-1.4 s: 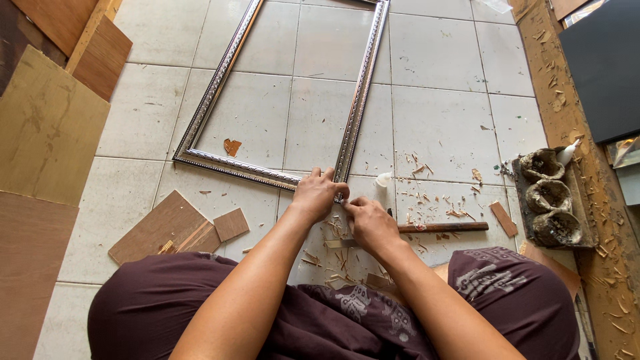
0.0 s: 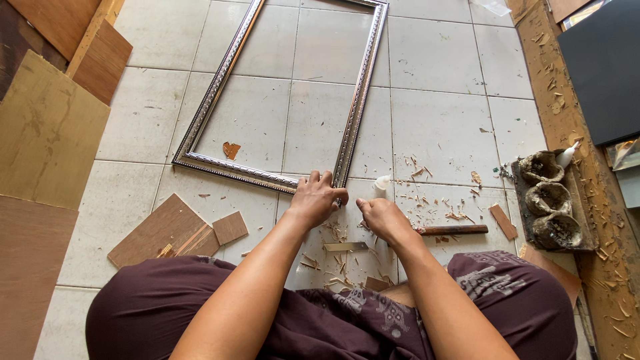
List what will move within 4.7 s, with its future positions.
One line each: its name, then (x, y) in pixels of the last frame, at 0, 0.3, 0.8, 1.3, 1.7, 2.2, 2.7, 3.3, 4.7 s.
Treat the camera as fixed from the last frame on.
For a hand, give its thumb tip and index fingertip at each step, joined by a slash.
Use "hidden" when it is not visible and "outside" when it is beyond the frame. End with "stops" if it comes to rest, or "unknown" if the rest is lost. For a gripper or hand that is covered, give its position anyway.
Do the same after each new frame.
silver ornate picture frame: (291, 90) (292, 89) (292, 93) (288, 93) (287, 95) (307, 97) (305, 93) (306, 91) (328, 80)
small white glue bottle: (380, 189) (380, 189) (380, 189) (380, 189) (380, 189) (380, 189) (380, 189) (382, 180) (394, 172)
left hand: (336, 206)/(344, 202) (345, 202)/(343, 208) (277, 175)/(255, 184) (283, 184)/(237, 196) (270, 182)/(230, 188) (282, 178)/(240, 176) (270, 172)/(240, 169) (288, 172)/(259, 153) (315, 189)/(312, 151)
right hand: (357, 200)/(365, 227) (362, 195)/(361, 217) (354, 192)/(354, 214) (343, 198)/(345, 217) (340, 183)/(334, 191) (339, 170)/(337, 174) (337, 179)/(339, 188) (370, 175)/(372, 171) (380, 168)/(379, 164)

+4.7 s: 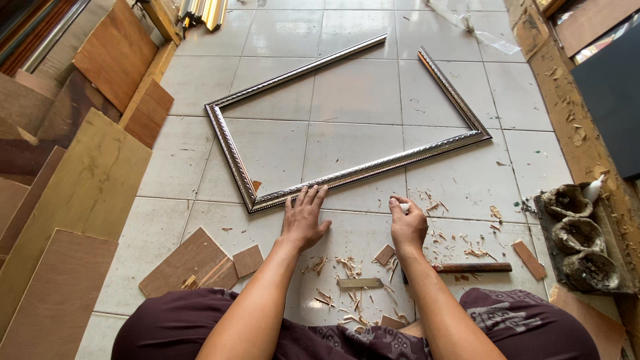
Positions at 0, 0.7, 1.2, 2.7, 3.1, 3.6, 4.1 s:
silver ornate picture frame: (340, 122) (337, 123) (361, 131) (316, 131) (324, 142) (322, 137) (322, 129)
small white glue bottle: (404, 208) (394, 207) (392, 205) (396, 214) (396, 219) stops
left hand: (329, 224)/(326, 188) (254, 184)/(230, 171) (261, 189)/(241, 171) (344, 229)/(315, 215) (342, 255)/(333, 237) (337, 243)/(338, 226) (335, 239)/(338, 223)
right hand: (391, 203)/(391, 199) (383, 203)/(384, 200) (381, 201)/(382, 197) (381, 211)/(386, 207) (385, 225)/(395, 212) (368, 246)/(374, 260) (352, 228)/(360, 241)

